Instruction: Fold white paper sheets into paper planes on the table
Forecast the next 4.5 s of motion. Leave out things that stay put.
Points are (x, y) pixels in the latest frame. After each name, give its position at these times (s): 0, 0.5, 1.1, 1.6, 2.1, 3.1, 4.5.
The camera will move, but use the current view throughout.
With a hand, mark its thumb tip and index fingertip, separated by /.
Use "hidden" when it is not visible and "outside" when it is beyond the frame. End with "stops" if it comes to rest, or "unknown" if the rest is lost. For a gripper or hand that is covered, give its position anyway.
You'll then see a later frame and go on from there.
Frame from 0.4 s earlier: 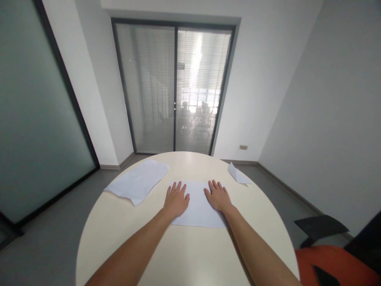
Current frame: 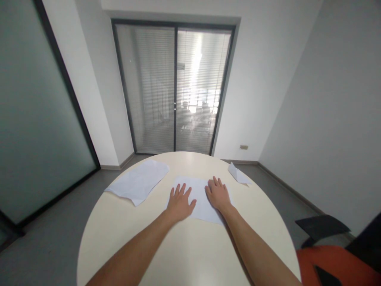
white paper sheet: (200, 199) (200, 200) (199, 195) (196, 194) (192, 192) (193, 187) (195, 188)
left hand: (195, 201)/(191, 188) (196, 202)/(192, 189) (192, 197)/(188, 186) (189, 195)/(185, 184) (186, 189)/(183, 183) (190, 197)/(191, 190) (194, 208)/(194, 194)
right hand: (206, 187)/(208, 181) (200, 190)/(202, 182) (192, 196)/(190, 187) (199, 196)/(204, 184) (197, 196)/(201, 184) (207, 192)/(207, 185) (214, 189)/(214, 183)

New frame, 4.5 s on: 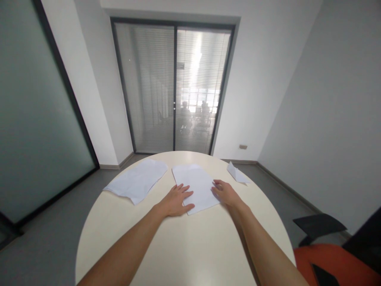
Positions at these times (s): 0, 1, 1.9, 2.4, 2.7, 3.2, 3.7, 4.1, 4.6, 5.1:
white paper sheet: (195, 187) (193, 183) (188, 179) (191, 194) (197, 211) (201, 205) (202, 198) (200, 193) (195, 186) (196, 184)
left hand: (194, 206)/(193, 193) (194, 205)/(192, 190) (169, 172)/(164, 165) (179, 189)/(176, 176) (187, 198)/(190, 188) (194, 207)/(196, 194) (195, 208)/(195, 194) (194, 204)/(193, 191) (190, 202)/(193, 193) (192, 203)/(194, 199)
right hand: (214, 188)/(213, 182) (217, 189)/(220, 191) (195, 200)/(186, 194) (185, 207)/(182, 203) (192, 202)/(189, 188) (201, 194)/(202, 184) (201, 192)/(199, 185) (206, 191)/(205, 183) (200, 195)/(199, 186) (201, 194)/(200, 186)

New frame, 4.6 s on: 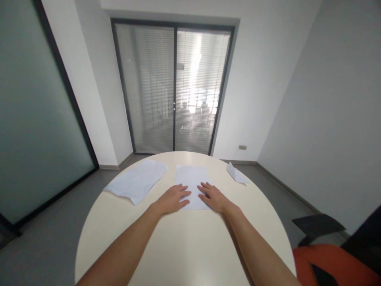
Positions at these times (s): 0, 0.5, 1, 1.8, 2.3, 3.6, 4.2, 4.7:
left hand: (189, 202)/(192, 193) (191, 203)/(192, 199) (187, 196)/(187, 194) (178, 185)/(178, 186) (179, 187)/(178, 184) (177, 187)/(175, 175) (185, 195)/(186, 182) (189, 200)/(188, 188)
right hand: (199, 195)/(198, 186) (200, 194)/(199, 186) (203, 196)/(200, 191) (210, 187)/(212, 192) (212, 184)/(212, 186) (212, 185)/(213, 180) (210, 188)/(211, 178) (209, 190)/(209, 183)

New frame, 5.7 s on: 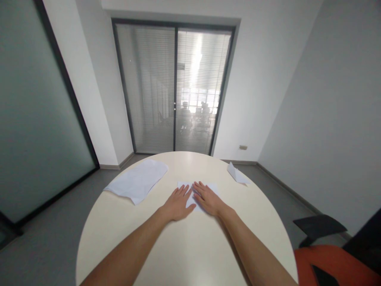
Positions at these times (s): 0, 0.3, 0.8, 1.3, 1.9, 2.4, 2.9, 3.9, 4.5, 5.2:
white paper sheet: (195, 196) (198, 196) (194, 197) (189, 194) (193, 192) (189, 188) stops
left hand: (195, 205)/(192, 189) (195, 204)/(192, 190) (194, 203)/(192, 190) (179, 189)/(178, 179) (184, 192)/(186, 184) (188, 198)/(189, 189) (190, 203)/(190, 190) (191, 204)/(191, 194) (187, 201)/(188, 198) (185, 193)/(187, 194)
right hand: (195, 195)/(192, 185) (204, 192)/(206, 183) (197, 197)/(195, 187) (197, 200)/(199, 186) (203, 193)/(200, 188) (197, 202)/(195, 193) (196, 209)/(193, 194) (197, 209)/(195, 194) (198, 211)/(197, 195) (202, 190)/(204, 197)

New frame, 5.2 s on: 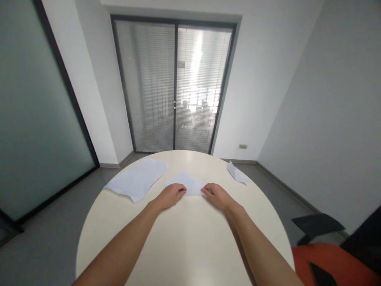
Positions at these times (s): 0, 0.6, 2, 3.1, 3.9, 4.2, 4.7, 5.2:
white paper sheet: (189, 185) (191, 187) (190, 194) (190, 191) (190, 186) stops
left hand: (185, 192)/(187, 193) (187, 196)/(192, 194) (188, 196)/(193, 193) (192, 217)/(194, 192) (186, 188)/(189, 185) (185, 187)/(187, 184) (182, 190)/(185, 178) (185, 192)/(190, 190)
right hand: (202, 189)/(204, 195) (204, 188)/(205, 191) (200, 196)/(195, 194) (201, 198)/(198, 194) (201, 195)/(199, 197) (202, 193)/(200, 194) (203, 194)/(198, 189) (199, 199)/(195, 198)

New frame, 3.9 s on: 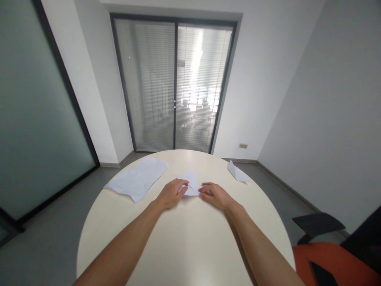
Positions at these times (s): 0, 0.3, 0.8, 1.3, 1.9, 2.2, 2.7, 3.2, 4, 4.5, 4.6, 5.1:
white paper sheet: (190, 185) (190, 184) (191, 184) (192, 186) (191, 188) (194, 190) (194, 189) (197, 196) (193, 191) (196, 199) stops
left hand: (187, 188)/(189, 185) (185, 187)/(188, 184) (182, 189)/(185, 178) (185, 192)/(190, 190) (194, 199)/(191, 194) (194, 201)/(194, 194) (195, 199)/(195, 196) (189, 194)/(192, 195) (191, 197)/(192, 191) (190, 203)/(196, 195) (191, 205)/(197, 197) (195, 207)/(195, 193)
right hand: (201, 194)/(199, 196) (202, 193)/(201, 193) (203, 193)/(199, 188) (199, 198)/(196, 197) (198, 201)/(191, 189) (196, 198)/(191, 188) (199, 194)/(194, 187) (199, 201)/(195, 195) (192, 199)/(195, 185) (201, 196)/(196, 188) (200, 197)/(195, 186) (198, 194)/(195, 185)

